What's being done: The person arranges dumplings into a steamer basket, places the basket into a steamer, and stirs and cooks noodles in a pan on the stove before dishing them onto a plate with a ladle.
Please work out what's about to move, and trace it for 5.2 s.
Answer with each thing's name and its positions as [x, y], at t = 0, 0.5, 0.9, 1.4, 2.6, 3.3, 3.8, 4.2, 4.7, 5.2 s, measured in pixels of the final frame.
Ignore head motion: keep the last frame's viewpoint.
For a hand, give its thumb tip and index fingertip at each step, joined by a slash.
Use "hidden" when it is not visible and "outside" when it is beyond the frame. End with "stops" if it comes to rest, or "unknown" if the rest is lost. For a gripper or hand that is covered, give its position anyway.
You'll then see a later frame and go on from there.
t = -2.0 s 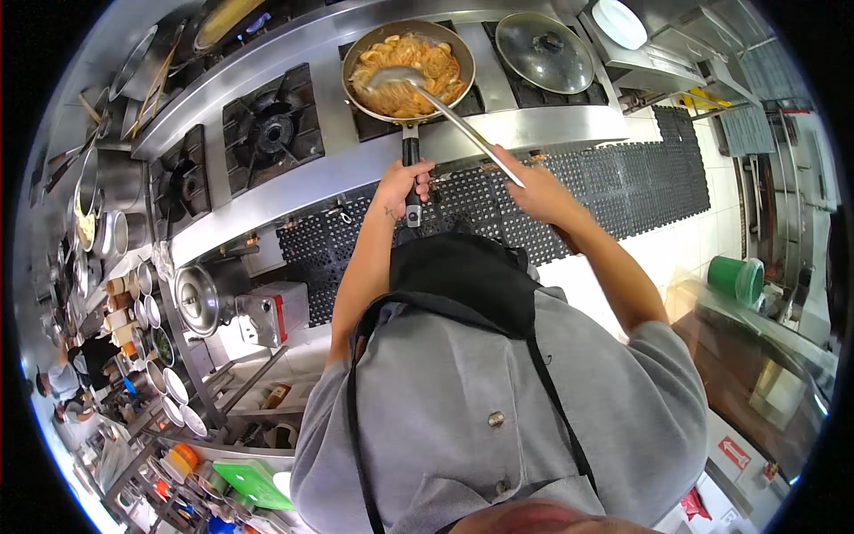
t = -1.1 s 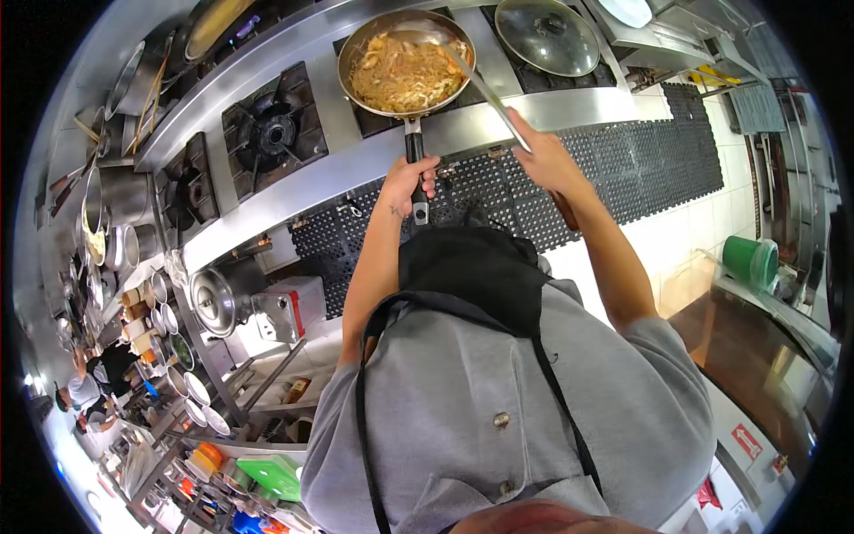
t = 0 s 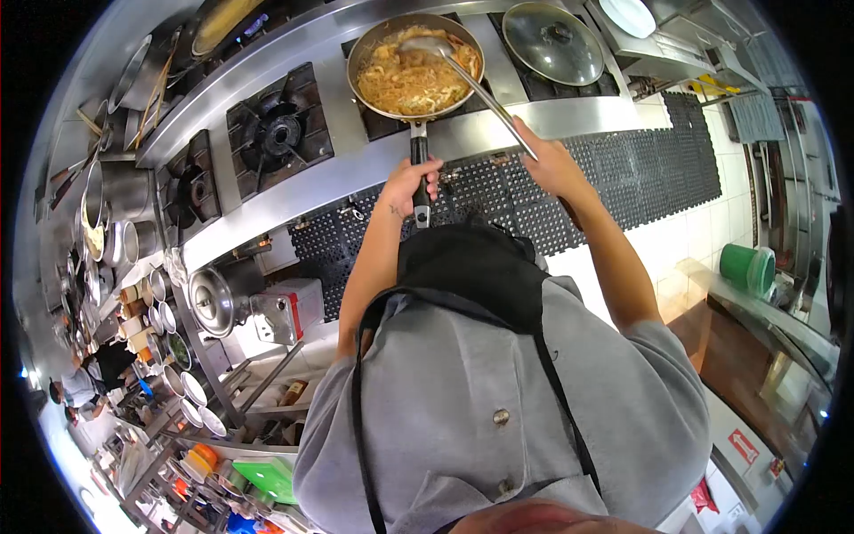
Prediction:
long metal ladle with wooden grip: [487, 99] [497, 110] [513, 152] [509, 164] [491, 138] [520, 103] [527, 77] [467, 108] [479, 104] [483, 101]
stir-fried noodles: [415, 75] [407, 51] [412, 74] [416, 77] [399, 71] [413, 29] [393, 58] [400, 82] [408, 86] [413, 85]
left hand: [440, 163]/[432, 164] [436, 175]/[425, 177] [444, 203]/[432, 201] [443, 200]/[431, 196] [455, 187]/[448, 170] [438, 171]/[428, 171] [439, 169]/[429, 168] [439, 168]/[428, 175] [453, 145]/[449, 154] [385, 131]/[378, 128]
right hand: [525, 163]/[515, 122] [570, 170]/[543, 122] [582, 217]/[566, 171] [574, 231]/[561, 183] [517, 179]/[498, 154] [549, 190]/[534, 133] [550, 167]/[540, 103] [523, 187]/[507, 134] [520, 153]/[507, 111] [521, 148]/[511, 109]

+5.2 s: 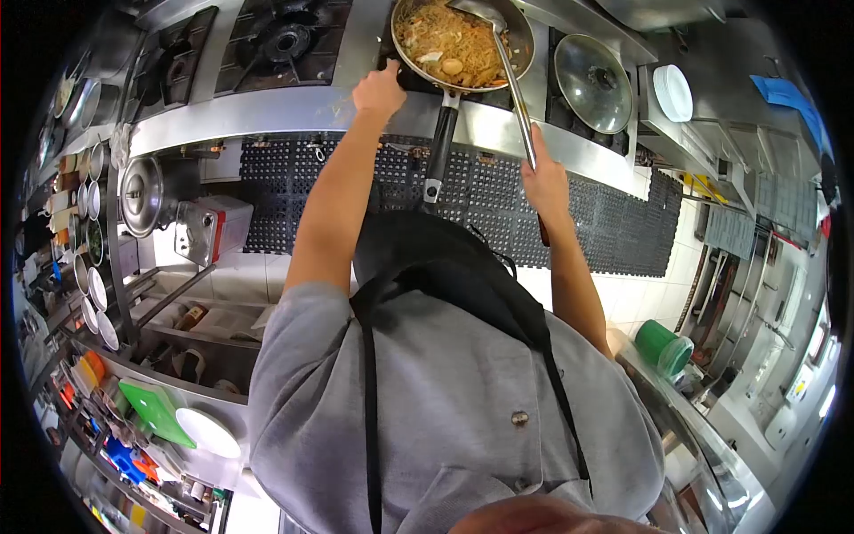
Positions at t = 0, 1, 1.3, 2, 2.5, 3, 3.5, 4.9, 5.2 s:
white cleaning cloth: [121, 142] [121, 142] [121, 142] [128, 136] [199, 144] [333, 76] [372, 90] [316, 263] [332, 254]
clump of noodle scraps: [370, 108] [370, 108] [370, 108] [370, 108] [370, 108] [353, 113] [337, 117] [393, 412] [398, 361]
left hand: [398, 83]/[392, 77] [282, 385]/[284, 395] [183, 241]/[173, 247] [130, 142]/[127, 154] [203, 176]/[208, 167] [357, 141]/[376, 148] [337, 131]/[357, 125] [379, 414]/[382, 407] [392, 375]/[396, 375]
right hand: [527, 162]/[538, 123] [516, 131]/[539, 103] [537, 112]/[576, 93] [339, 133]/[349, 86] [213, 182]/[219, 146] [348, 88]/[342, 81] [352, 116]/[364, 101] [323, 247]/[315, 242] [336, 240]/[327, 235]

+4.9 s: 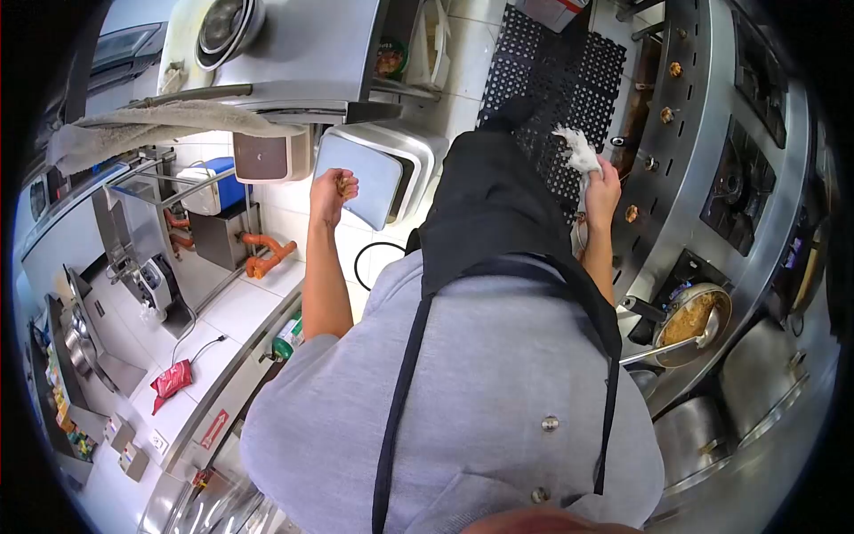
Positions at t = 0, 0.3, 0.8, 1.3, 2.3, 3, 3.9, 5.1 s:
frying pan with black handle: [694, 324] [694, 324] [694, 324] [694, 324] [697, 334] [698, 334] [693, 338] [716, 353]
long metal ladle with wooden grip: [654, 352] [654, 352] [654, 352] [654, 352] [658, 343] [655, 377] [648, 377] [651, 390]
stir-fried noodles: [687, 322] [687, 322] [687, 322] [687, 322] [691, 322] [692, 341] [692, 346] [720, 359]
white cleaning cloth: [578, 150] [577, 168] [602, 172] [560, 143] hidden hidden hidden hidden
clump of noodle scraps: [340, 184] [387, 178] hidden hidden hidden hidden hidden hidden
grey trash bin swing lid: [366, 179] [347, 181] [376, 183] hidden hidden hidden hidden hidden
left hand: [340, 167]/[351, 171] [374, 172]/[366, 173] [416, 125]/[410, 99] [487, 86]/[492, 43] [651, 327]/[649, 320] [656, 321]/[654, 312] [651, 332]/[648, 320] [650, 354]/[656, 349]
right hand: [593, 166]/[595, 155] [593, 179]/[596, 168] [604, 182]/[612, 172] [594, 165]/[603, 147] [629, 349]/[647, 357] [612, 425]/[645, 411] [605, 383]/[619, 391] [598, 416]/[624, 417]

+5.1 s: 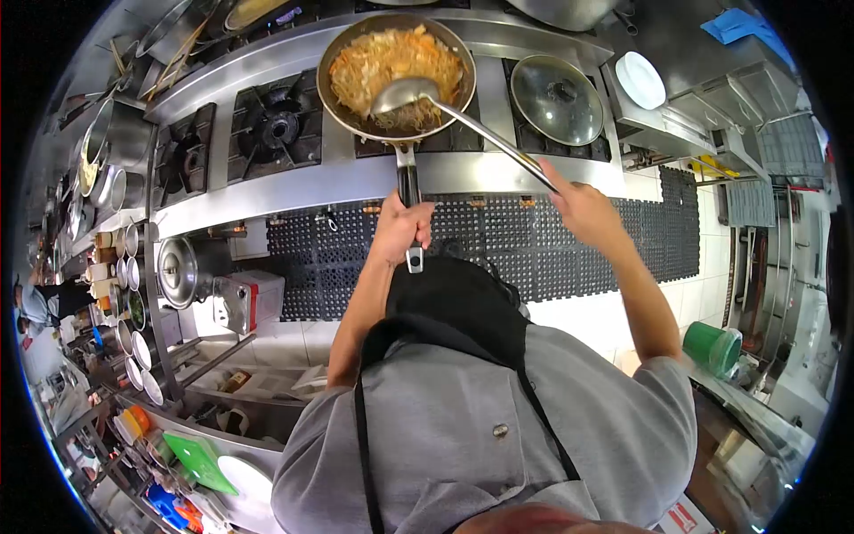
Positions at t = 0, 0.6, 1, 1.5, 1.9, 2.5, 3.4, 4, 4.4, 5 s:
frying pan with black handle: [396, 77] [406, 90] [414, 93] stops
long metal ladle with wooden grip: [491, 138] [475, 143] [485, 175] [491, 158] [468, 160] [495, 139] [468, 124] [496, 124] [461, 182] [483, 150]
stir-fried noodles: [395, 69] [404, 65] [413, 91] [403, 105] [407, 101] [406, 102] [404, 105] [412, 110] [385, 103] [401, 88]
left hand: [432, 208]/[422, 204] [433, 226]/[422, 221] [430, 217]/[421, 210] [427, 211]/[417, 204] [426, 210]/[415, 205] [425, 205]/[415, 201] [427, 205]/[418, 201] [430, 204]/[420, 199] [439, 207]/[430, 190] [426, 203]/[419, 191]
right hand: [551, 205]/[537, 165] [528, 218]/[521, 179] [531, 240]/[526, 204] [522, 233]/[526, 195] [502, 222]/[502, 185] [519, 200]/[524, 165] [479, 165]/[485, 133] [518, 165]/[519, 139] [480, 200]/[466, 193] [489, 216]/[486, 167]

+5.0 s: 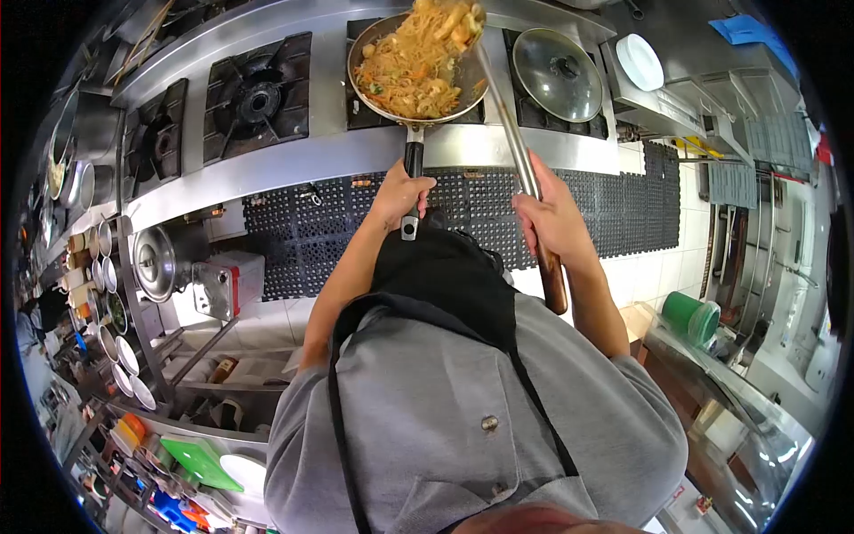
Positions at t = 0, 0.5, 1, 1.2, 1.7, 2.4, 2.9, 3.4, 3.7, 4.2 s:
frying pan with black handle: [418, 67] [419, 68] [418, 69] [416, 67] [414, 64] [415, 64] [415, 64] [415, 64] [415, 64] [413, 97]
long metal ladle with wooden grip: [512, 133] [535, 109] [453, 149] [466, 139] [465, 102] [510, 67] [526, 96] [479, 132] [480, 122] [506, 123]
stir-fried noodles: [418, 57] [410, 73] [403, 76] [399, 75] [402, 72] [419, 75] [411, 80] [411, 80] [411, 80] [424, 99]
left hand: [434, 181]/[425, 168] [433, 182]/[425, 167] [435, 181]/[423, 170] [433, 181]/[422, 170] [432, 180]/[424, 168] [430, 178]/[422, 170] [364, 184]/[373, 187] [352, 182]/[361, 180] [374, 184]/[386, 189] [460, 216]/[450, 217]
right hand: [516, 203]/[510, 149] [530, 191]/[548, 147] [469, 212]/[478, 198] [475, 207]/[484, 197] [491, 151]/[493, 132] [561, 109]/[552, 89] [563, 178]/[561, 152] [481, 200]/[489, 195] [487, 191]/[491, 178] [529, 190]/[531, 177]

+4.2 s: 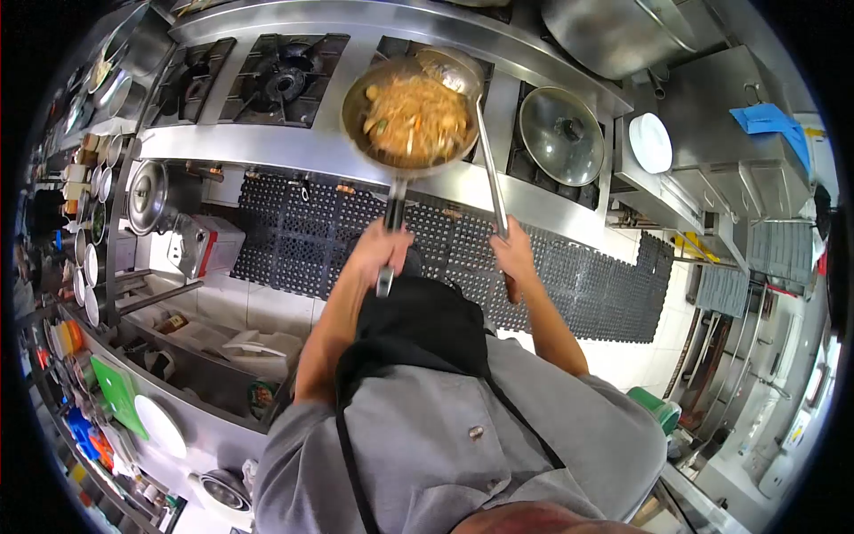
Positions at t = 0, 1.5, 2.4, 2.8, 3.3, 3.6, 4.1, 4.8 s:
frying pan with black handle: [410, 117] [160, 267] [145, 314] [190, 318] [182, 313] [175, 306] [181, 308] [179, 322]
long metal ladle with wooden grip: [488, 163] [178, 259] [152, 308] [174, 309] [177, 300] [160, 289] [162, 289] [156, 308]
stir-fried noodles: [415, 119] [132, 270] [141, 336] [176, 335] [176, 327] [157, 315] [164, 318] [160, 333]
left hand: [411, 235]/[402, 233] [235, 316]/[230, 322] [209, 337]/[205, 336] [244, 343]/[239, 345] [233, 333]/[230, 337] [230, 329]/[227, 334] [232, 326]/[229, 330] [230, 337]/[228, 343]
right hand: [494, 234]/[499, 221] [227, 240]/[198, 235] [171, 302]/[168, 300] [191, 301]/[190, 299] [191, 291]/[190, 295] [187, 277]/[175, 267] [188, 281]/[182, 275] [183, 298]/[175, 295]

